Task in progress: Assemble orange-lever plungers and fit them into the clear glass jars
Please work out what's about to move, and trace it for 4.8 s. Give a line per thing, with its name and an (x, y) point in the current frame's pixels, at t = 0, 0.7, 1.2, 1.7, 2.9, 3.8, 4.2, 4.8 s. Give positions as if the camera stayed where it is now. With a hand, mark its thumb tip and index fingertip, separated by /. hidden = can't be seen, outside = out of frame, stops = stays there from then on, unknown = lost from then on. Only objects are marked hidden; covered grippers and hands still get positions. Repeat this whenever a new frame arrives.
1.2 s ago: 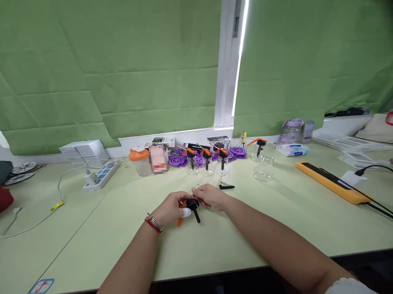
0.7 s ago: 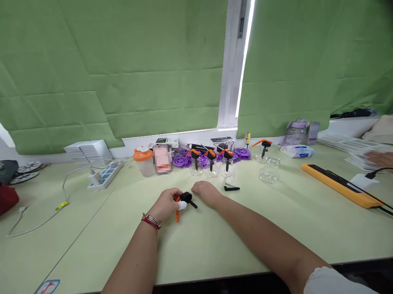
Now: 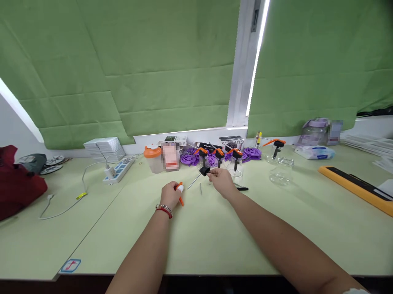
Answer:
black plunger head with metal spout: (204, 171) (194, 177) (149, 184) (149, 185) stops
orange lever: (181, 194) (199, 189) stops
clear glass jar with orange-lever plunger: (236, 165) (236, 165) (236, 162) (242, 160) (207, 227) (205, 224) (204, 223) (202, 223)
left hand: (182, 188)/(182, 188) (188, 185)/(190, 186) (152, 195)/(150, 195) (150, 193)/(145, 193) (204, 201)/(209, 192) (206, 198)/(211, 193) (206, 198)/(210, 193) (203, 197)/(208, 193)
right hand: (208, 174)/(206, 175) (200, 181)/(197, 180) (239, 162)/(245, 155) (237, 159)/(244, 156) (216, 181)/(220, 189) (217, 185)/(220, 192) (216, 186)/(219, 192) (217, 183)/(220, 189)

